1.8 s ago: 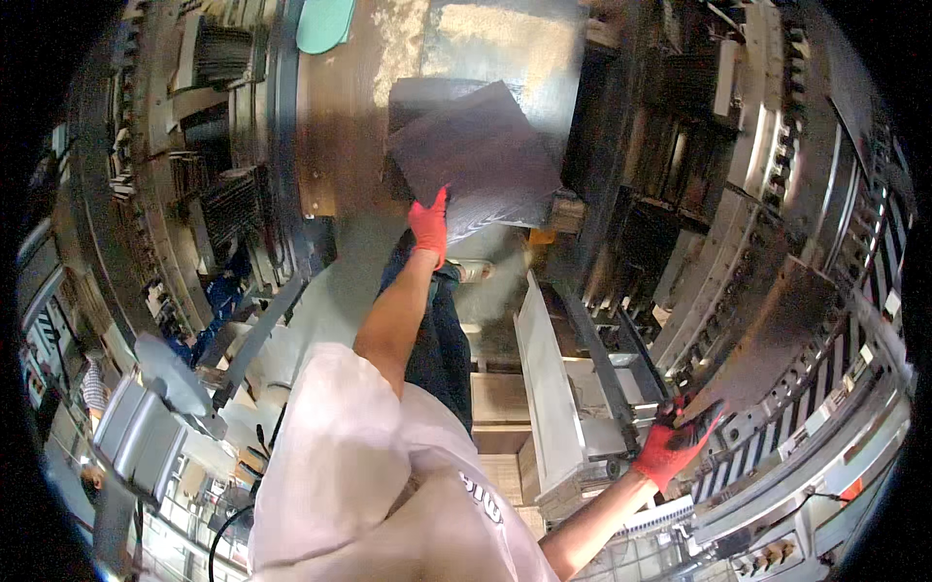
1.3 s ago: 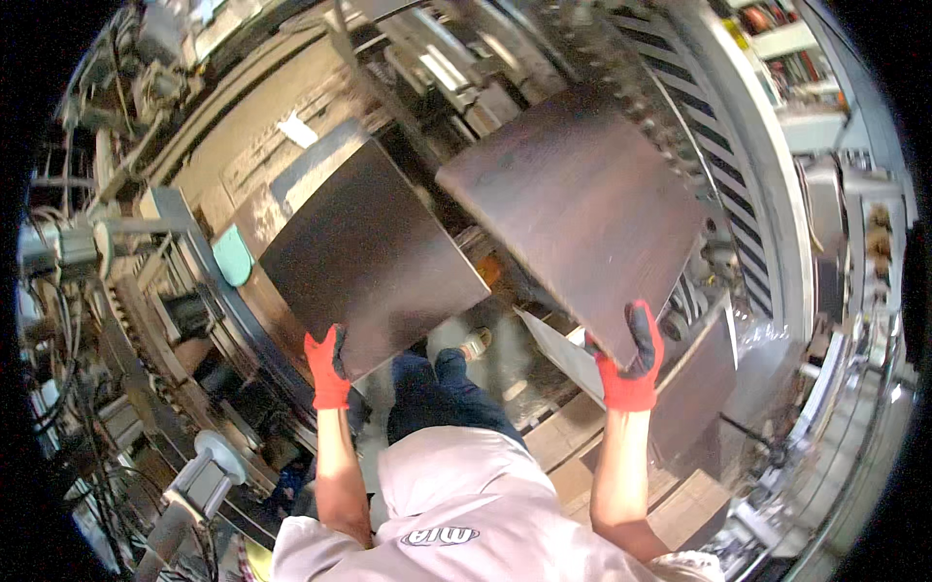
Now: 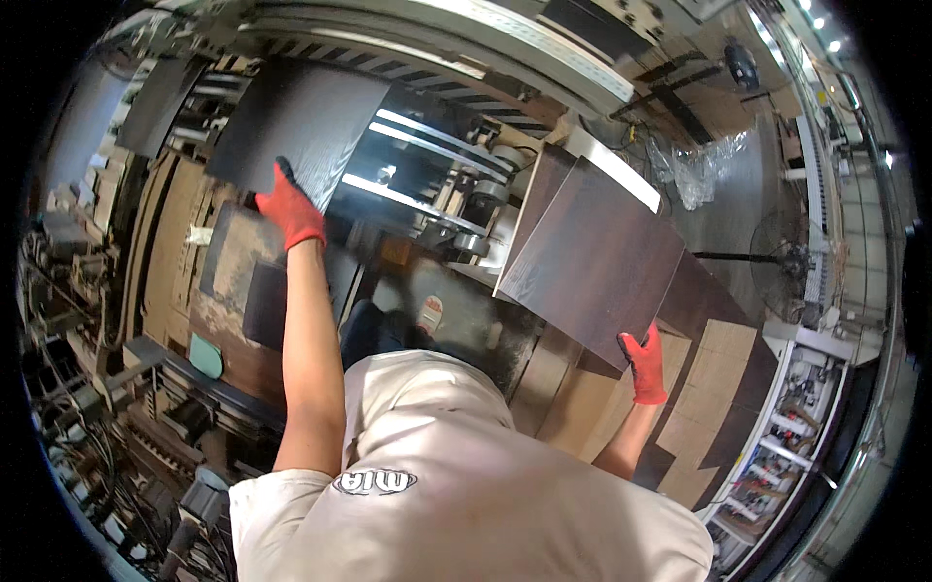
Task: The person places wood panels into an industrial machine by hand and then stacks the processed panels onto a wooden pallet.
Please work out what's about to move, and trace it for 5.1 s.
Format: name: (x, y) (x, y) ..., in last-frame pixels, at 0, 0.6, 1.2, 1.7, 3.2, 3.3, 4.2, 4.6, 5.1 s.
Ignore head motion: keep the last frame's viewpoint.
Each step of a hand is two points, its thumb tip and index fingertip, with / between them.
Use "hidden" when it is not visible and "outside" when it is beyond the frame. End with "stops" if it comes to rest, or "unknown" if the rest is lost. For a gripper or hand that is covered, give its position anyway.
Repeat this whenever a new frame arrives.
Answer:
dark brown wood panel: (594, 262) hidden hidden (435, 224) hidden hidden hidden hidden hidden
dark brown wood panel: (299, 134) (347, 138) (321, 111) (306, 144) (584, 255) (577, 252) stops
dark brown wood panel: (271, 306) (271, 306) (292, 301) (247, 308) (305, 144) (305, 146) (322, 115) (319, 115) (373, 183)
dark brown wood panel: hidden hidden hidden hidden (260, 310) (260, 310) (287, 313) (279, 296) (256, 259)
left hand: (280, 157)/(266, 162) (307, 346)/(312, 355) (323, 313)/(333, 327) (273, 347)/(274, 343) (269, 194)/(276, 183) (269, 208)/(279, 192) (317, 321)/(311, 354) (304, 325)/(297, 332) (270, 332)/(269, 330)
right hand: (625, 333)/(635, 307) (404, 216)/(423, 189) (376, 185)/(363, 142) (354, 164)/(359, 165) (627, 315)/(648, 293) (626, 308)/(648, 286) (369, 178)/(415, 163) (378, 190)/(372, 143) (455, 301)/(457, 254)

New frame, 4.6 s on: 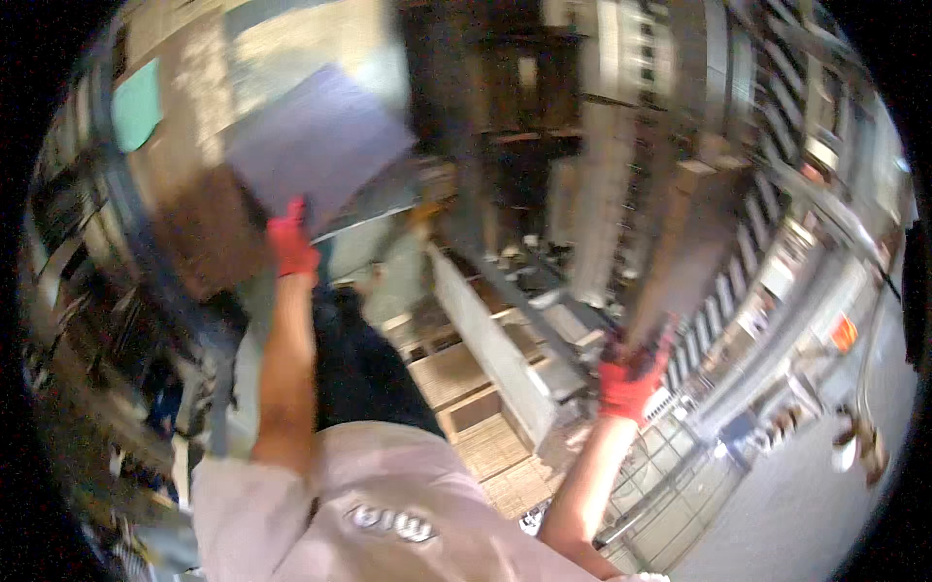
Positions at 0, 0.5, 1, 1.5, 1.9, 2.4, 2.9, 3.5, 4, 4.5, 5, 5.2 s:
dark brown wood panel: (687, 247) (629, 331) (597, 446) (587, 451) (602, 444) (602, 444) (602, 444) (602, 444) hidden hidden hidden hidden
dark brown wood panel: (317, 145) (491, 226) (687, 238) (680, 234) (658, 214) (684, 247) (707, 215) (677, 255) (638, 453) (610, 484) (626, 458) (626, 458)
dark brown wood panel: hidden hidden (297, 157) (297, 157) (297, 157) (297, 157) (335, 177) (340, 180) (625, 223) (644, 167) (626, 172) (634, 190)
left hand: (306, 207)/(285, 198) (379, 311)/(362, 288) (638, 254)/(618, 218) (654, 261)/(633, 225) (573, 228)/(565, 214) (256, 185)/(227, 198) (342, 201)/(305, 220) (276, 238)/(271, 216) (580, 271)/(579, 229) (648, 213)/(627, 185) (618, 206)/(601, 217) (452, 192)/(440, 175)
right hand: (624, 337)/(663, 314) (555, 427)/(599, 419) (535, 496)/(557, 485) (555, 492)/(559, 480) (581, 457)/(580, 454) (658, 335)/(648, 314) (631, 346)/(671, 321) (604, 348)/(643, 329) (578, 486)/(584, 465) (527, 498)/(547, 495) (576, 476)/(570, 475) (615, 448)/(612, 430)

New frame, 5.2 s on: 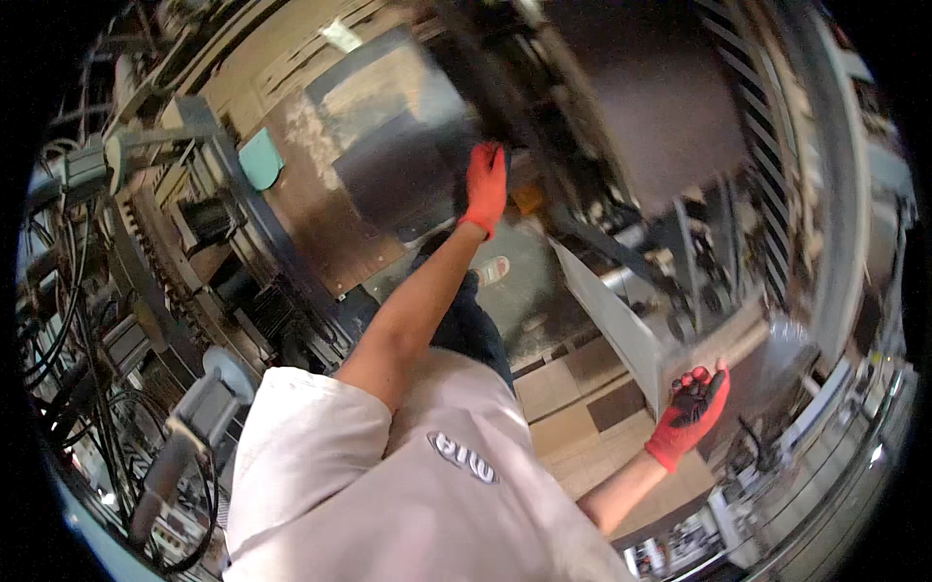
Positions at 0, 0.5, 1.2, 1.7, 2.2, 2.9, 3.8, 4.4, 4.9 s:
dark brown wood panel: (655, 95) (731, 140) (683, 111) (683, 221) (729, 452) (732, 383) stops
dark brown wood panel: (393, 172) (398, 171) (404, 175) (502, 104) (651, 68) (633, 94) (685, 92) (673, 106) (730, 330)
dark brown wood panel: hidden hidden hidden hidden (407, 176) (407, 176) (421, 196) (386, 182) (593, 117)
left hand: (499, 148)/(492, 143) (398, 195)/(361, 210) (402, 210)/(397, 212) (464, 198)/(451, 175) (637, 105)/(612, 84) (550, 130)/(551, 117) (419, 225)/(405, 247) (363, 221)/(364, 228) (497, 170)/(495, 163)
right hand: (724, 381)/(720, 361) (692, 227)/(712, 193) (658, 211)/(691, 174) (666, 373)/(699, 358) (658, 503)/(679, 497) (696, 442)/(706, 447) (705, 198)/(703, 193) (663, 233)/(702, 205) (687, 441)/(707, 423)

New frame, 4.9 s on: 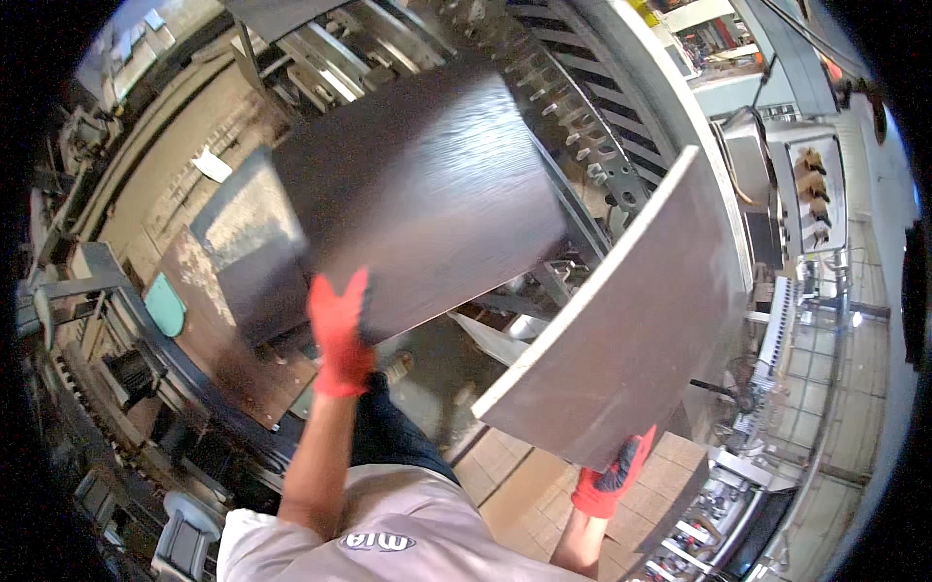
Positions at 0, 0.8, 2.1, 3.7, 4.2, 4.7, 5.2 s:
dark brown wood panel: (626, 327) (672, 429) (667, 367) stops
dark brown wood panel: (419, 196) (486, 135) (483, 149) (470, 208) (651, 393) (682, 438) (682, 430)
dark brown wood panel: (266, 287) (266, 287) (266, 287) (324, 306) (459, 138) (459, 158) (465, 127)
left hand: (354, 274)/(353, 268) (441, 177)/(424, 177) (466, 182)/(437, 177) (310, 361)/(290, 330) (431, 160)/(396, 151) (433, 177)/(404, 161) (426, 137)/(413, 137)
right hand: (632, 441)/(647, 416) (617, 521)/(653, 509) (643, 364)/(639, 344) (525, 342)/(543, 293) (621, 495)/(653, 470) (626, 513)/(664, 504) (641, 503)/(669, 495)

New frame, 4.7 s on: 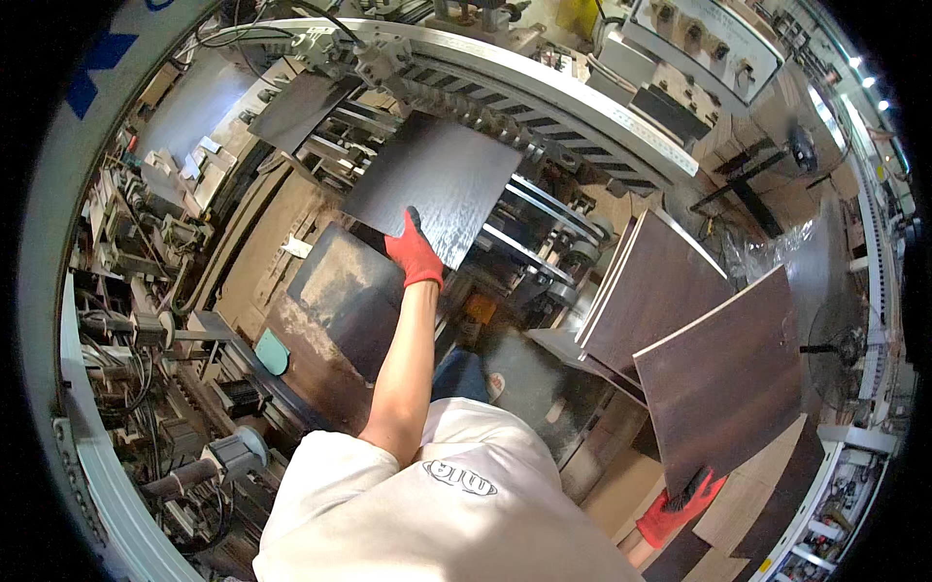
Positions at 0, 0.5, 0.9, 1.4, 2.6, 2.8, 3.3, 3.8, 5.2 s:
dark brown wood panel: (724, 381) (720, 371) (687, 355) (677, 311) hidden hidden (667, 301) (667, 301) hidden
dark brown wood panel: (433, 186) (434, 164) (430, 168) (437, 166) (463, 137) (466, 144) (440, 175) (484, 260) (653, 307)
dark brown wood panel: (364, 323) (364, 323) (364, 323) (364, 323) (386, 332) (395, 340) (371, 333) (332, 248) (431, 161)
left hand: (410, 204)/(393, 200) (401, 180)/(399, 184) (400, 181)/(392, 180) (407, 181)/(396, 187) (408, 357)/(382, 378) (415, 362)/(403, 388) (384, 375)/(379, 373) (355, 355)/(345, 321) (459, 227)/(431, 210)
right hand: (674, 487)/(719, 471) (688, 470)/(722, 457) (687, 457)/(713, 435) (703, 381)/(709, 386) (495, 215)/(499, 197) (493, 221)/(497, 192) (469, 234)/(474, 202) (556, 378)/(599, 333) (685, 387)/(703, 389)

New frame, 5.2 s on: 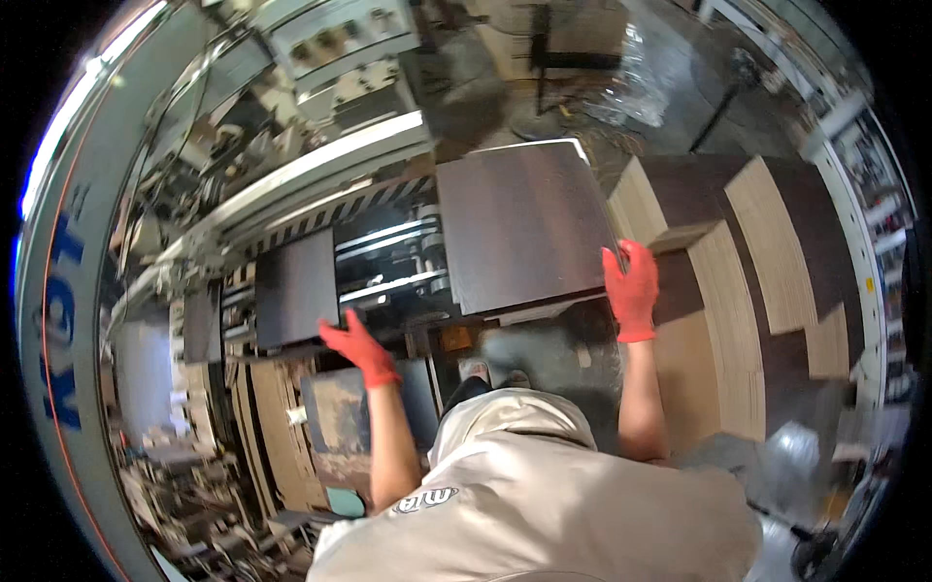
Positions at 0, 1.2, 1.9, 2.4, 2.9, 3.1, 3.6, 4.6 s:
dark brown wood panel: (524, 226) (548, 212) (520, 268) (546, 253) (562, 239) (564, 245) (607, 239) hidden
stack of dark wood panels: hidden (544, 229) (530, 272) (548, 264) (565, 246) (565, 252) (603, 252) (581, 181)
left hand: (346, 310)/(324, 316) (484, 214)/(467, 207) (432, 286)/(450, 284) (469, 293)/(478, 292) (507, 166)/(483, 138) (523, 190)/(491, 183) (547, 238)/(516, 246) (484, 150)/(491, 138)
right hand: (605, 253)/(626, 238) (632, 249)/(619, 220) (581, 319)/(582, 317) (623, 272)/(625, 261) (604, 335)/(591, 342) (596, 365)/(592, 330) (657, 298)/(657, 279) (683, 270)/(700, 234)

